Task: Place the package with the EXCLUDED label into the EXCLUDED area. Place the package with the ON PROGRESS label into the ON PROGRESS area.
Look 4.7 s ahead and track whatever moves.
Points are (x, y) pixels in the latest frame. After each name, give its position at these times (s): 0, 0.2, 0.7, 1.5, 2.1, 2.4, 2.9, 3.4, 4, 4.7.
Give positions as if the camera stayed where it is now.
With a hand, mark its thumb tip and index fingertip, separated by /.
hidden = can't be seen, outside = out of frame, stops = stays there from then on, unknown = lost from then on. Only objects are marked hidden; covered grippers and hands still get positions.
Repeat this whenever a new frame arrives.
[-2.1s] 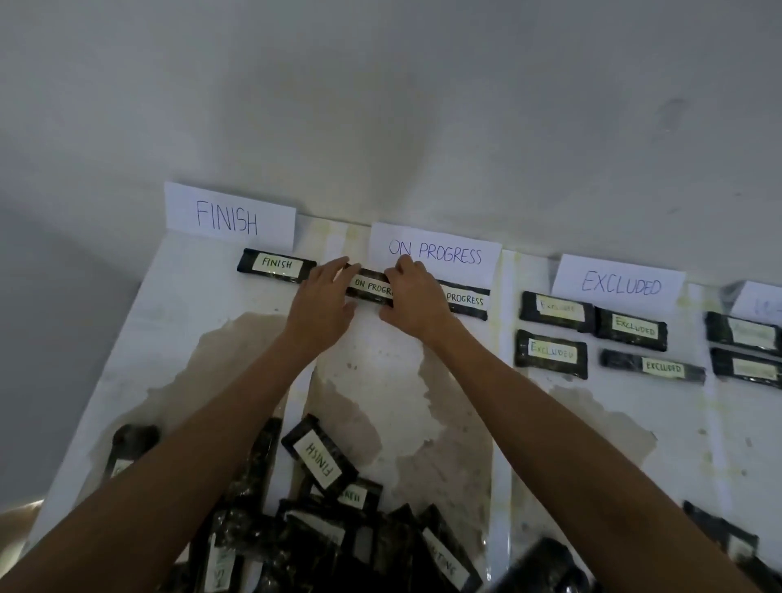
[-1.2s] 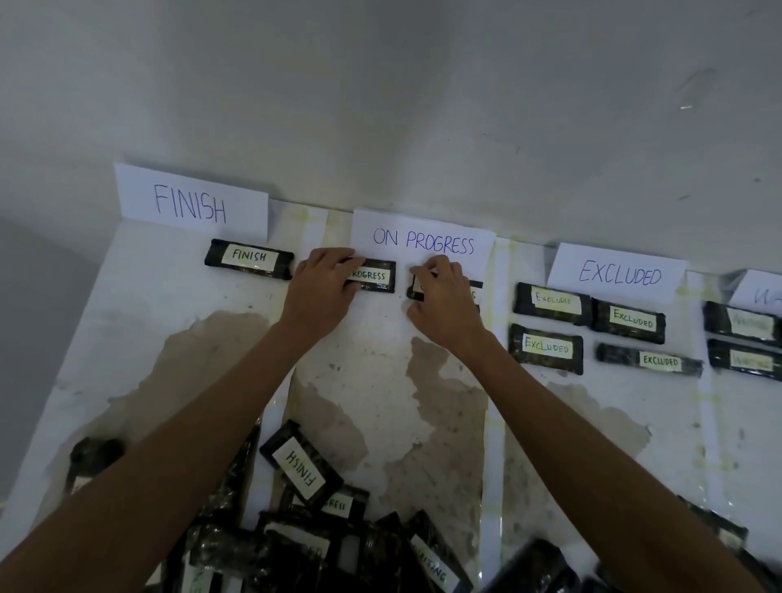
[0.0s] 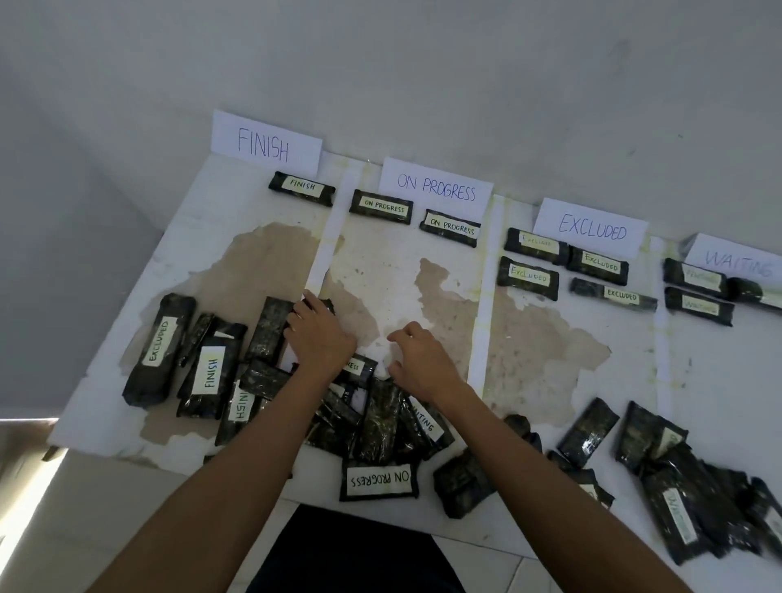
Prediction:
black package labeled FINISH: (318, 315) (324, 307) (272, 271) (240, 180) stops
small black package labeled ON PROGRESS: (351, 366) (351, 366) (351, 366) (351, 366) (351, 366) (351, 366) (346, 367) (347, 324) (374, 237) (371, 233)
left hand: (349, 332)/(303, 293) (335, 334)/(304, 288) (264, 296)/(270, 257) (220, 188)/(240, 164) (245, 220)/(249, 200) (285, 309)/(296, 288) (331, 376)/(352, 346) (332, 335)/(345, 309) (360, 245)/(373, 219) (377, 281)/(379, 261)
right hand: (396, 359)/(391, 334) (386, 358)/(380, 329) (317, 298)/(316, 270) (295, 264)/(303, 242) (298, 266)/(304, 250) (324, 286)/(320, 271) (383, 333)/(378, 314) (395, 322)/(393, 304) (400, 300)/(401, 284) (403, 303)/(402, 289)

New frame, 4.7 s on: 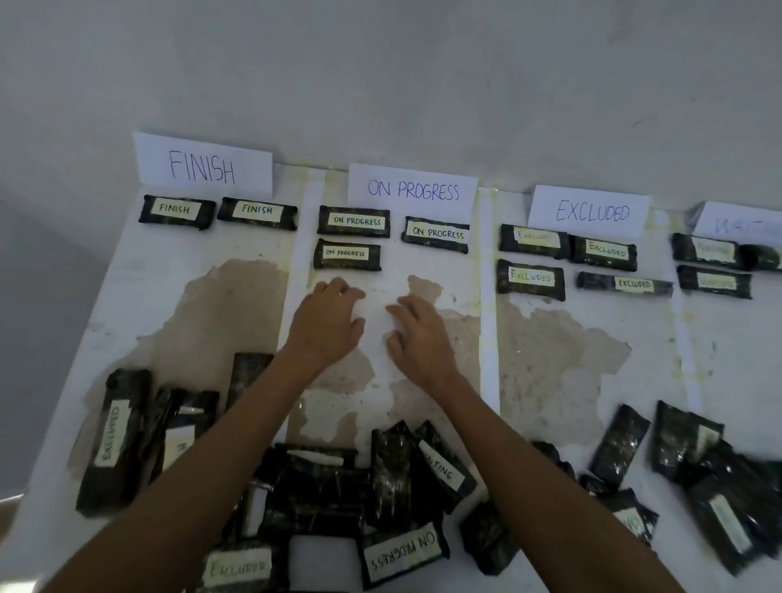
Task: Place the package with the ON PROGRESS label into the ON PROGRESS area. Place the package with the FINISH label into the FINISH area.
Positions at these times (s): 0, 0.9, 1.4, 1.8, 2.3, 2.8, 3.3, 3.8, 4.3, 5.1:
wide black package labeled FINISH: (392, 474) (408, 471) (373, 426) (378, 440) (295, 364) (241, 265) (261, 248) (251, 246) stops
left hand: (362, 316)/(361, 289) (389, 459)/(378, 421) (352, 419)/(335, 382) (374, 419)/(375, 377) (289, 395)/(284, 330) (213, 278)/(235, 237) (238, 257)/(261, 222) (235, 277)/(247, 245) (237, 421)/(240, 383) (215, 571)/(181, 564)
right hand: (396, 334)/(392, 315) (455, 431)/(445, 404) (436, 434)/(426, 407) (402, 420)/(398, 402) (327, 354)/(324, 354) (316, 330)/(312, 310) (315, 328)/(314, 309) (314, 332)/(310, 310) (287, 419)/(270, 404) (270, 581)/(257, 531)

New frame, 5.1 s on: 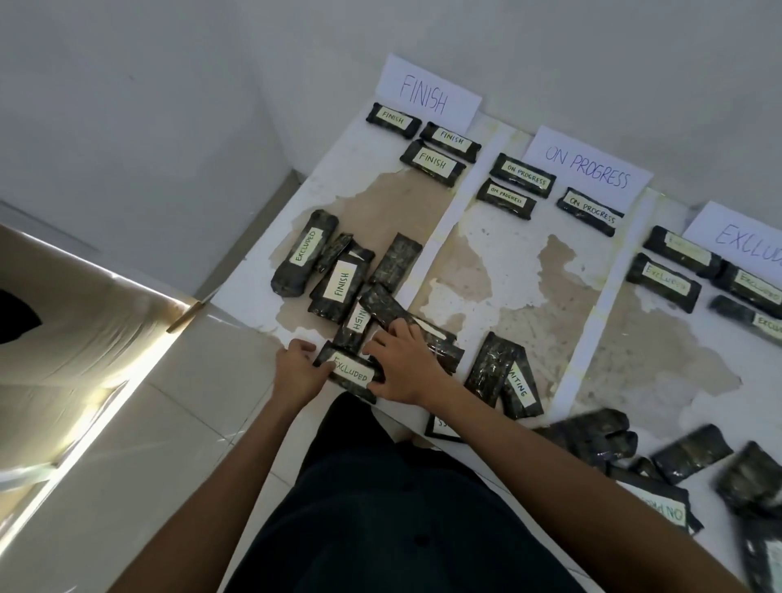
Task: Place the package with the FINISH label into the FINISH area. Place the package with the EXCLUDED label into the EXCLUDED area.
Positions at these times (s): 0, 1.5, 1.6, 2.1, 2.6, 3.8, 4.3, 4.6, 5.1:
flat black package labeled EXCLUDED: (351, 372) (574, 333) (606, 340) (665, 322) (649, 309) (656, 309) stops
thick black roll labeled WAITING: (584, 437) (584, 437) (584, 437) (584, 437) (584, 437) (563, 446) (618, 397) (705, 393) (688, 384)
left hand: (335, 364)/(313, 350) (539, 305)/(532, 270) (565, 309)/(561, 269) (611, 307)/(619, 276) (610, 301)/(616, 270) (577, 384)/(583, 363) (597, 352)/(604, 359) (643, 388)/(643, 396) (638, 378)/(629, 373)
right hand: (371, 385)/(372, 353) (576, 358)/(589, 317) (611, 367)/(622, 327) (670, 345)/(680, 313) (664, 329)/(665, 301) (577, 471)/(553, 420) (630, 436)/(622, 368) (707, 411)/(718, 369) (730, 404)/(744, 385)

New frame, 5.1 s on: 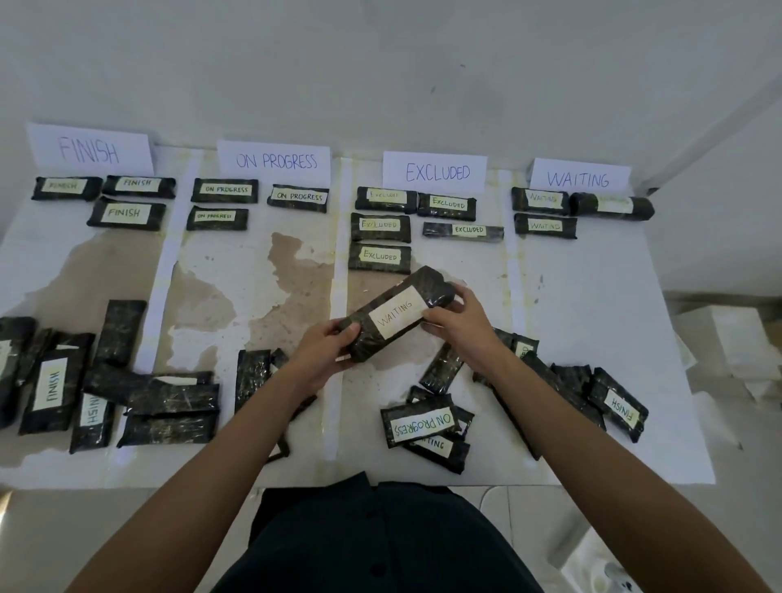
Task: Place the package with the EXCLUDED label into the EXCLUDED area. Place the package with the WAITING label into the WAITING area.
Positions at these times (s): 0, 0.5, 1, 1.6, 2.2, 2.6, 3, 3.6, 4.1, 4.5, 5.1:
thick black roll labeled WAITING: (396, 313) (445, 310) (543, 282) (553, 266) (566, 255) stops
black package labeled FINISH: (493, 355) (493, 355) (493, 355) (493, 355) (493, 355) (493, 355) (487, 357) (475, 325) (461, 323) (405, 307) (228, 284)
left hand: (358, 329)/(361, 326) (417, 298)/(417, 294) (502, 266)/(495, 251) (509, 270)/(516, 242) (498, 282)/(505, 261) (469, 336)/(477, 318) (454, 355)/(460, 334) (458, 321)/(458, 316) (443, 317)/(444, 312) (382, 294)/(375, 284) (169, 297)/(156, 276)
right hand: (422, 315)/(439, 291) (472, 328)/(459, 282) (566, 293)/(557, 255) (578, 269)/(568, 238) (559, 283)/(556, 247) (516, 348)/(513, 312) (486, 384)/(488, 320) (488, 352)/(486, 329) (470, 345)/(473, 308) (413, 328)/(411, 292) (237, 302)/(234, 269)

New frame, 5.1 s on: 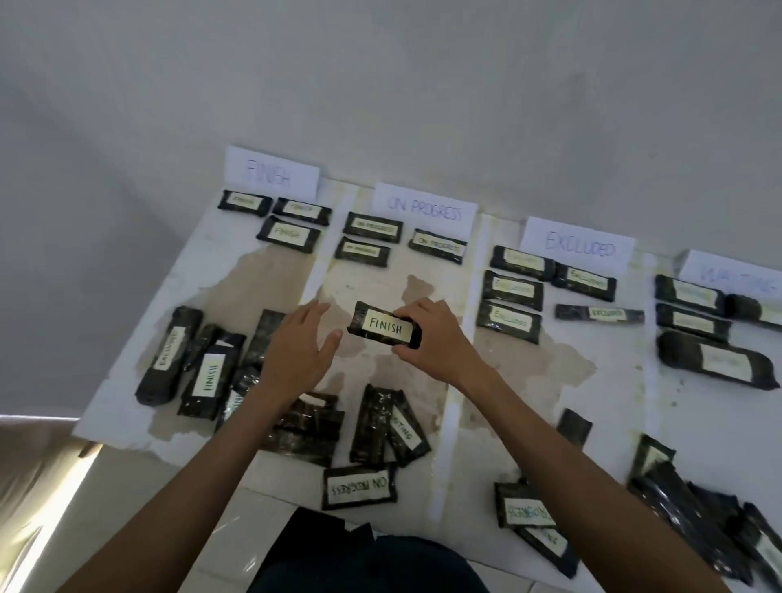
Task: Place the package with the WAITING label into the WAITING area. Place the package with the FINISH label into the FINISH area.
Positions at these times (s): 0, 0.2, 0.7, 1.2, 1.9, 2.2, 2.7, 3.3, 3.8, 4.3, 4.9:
black package labeled FINISH: (385, 325) (338, 300) (257, 259) (227, 229) stops
thick black roll labeled EXCLUDED: (169, 353) (169, 353) (169, 353) (169, 353) (171, 352) (170, 349) (170, 328) (264, 321) (422, 339) (555, 363) (591, 347)
left hand: (337, 329)/(325, 304) (282, 310)/(274, 283) (220, 271)/(208, 245) (208, 268)/(196, 244) (173, 330)/(176, 315) (167, 364)/(162, 338) (167, 359)/(149, 313) (252, 339)/(248, 279) (383, 341)/(383, 297) (479, 353)/(479, 317) (515, 345)/(521, 313)
right hand: (392, 346)/(393, 313) (344, 319)/(347, 288) (261, 272)/(265, 247) (230, 238)/(236, 218) (201, 308)/(180, 292) (191, 323)/(164, 316) (195, 316)/(179, 290) (285, 337)/(279, 302) (435, 359)/(437, 321) (571, 382)/(571, 349) (601, 360)/(607, 333)

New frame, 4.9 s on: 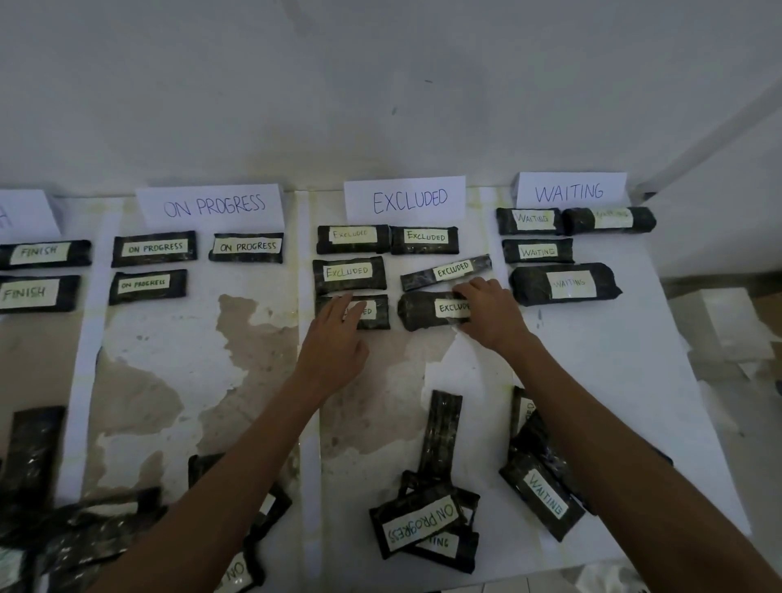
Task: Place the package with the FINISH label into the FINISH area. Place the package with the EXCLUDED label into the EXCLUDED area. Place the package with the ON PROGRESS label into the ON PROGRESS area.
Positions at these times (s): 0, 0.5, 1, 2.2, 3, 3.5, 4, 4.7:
slim black package labeled ON PROGRESS: (440, 434) (440, 434) (439, 434) (373, 420) (243, 313) (231, 280) (220, 282) (215, 293)
left hand: (357, 342)/(357, 302) (366, 355)/(374, 317) (379, 438)/(384, 399) (337, 416)/(349, 395) (192, 351)/(174, 315) (197, 337)/(181, 307) (190, 357)/(186, 329) (236, 495)/(200, 452)
right hand: (456, 323)/(456, 290) (464, 328)/(456, 286) (422, 416)/(454, 395) (400, 432)/(400, 381) (278, 322)/(271, 294) (262, 291)/(256, 265) (265, 306)/(252, 277) (243, 438)/(228, 406)

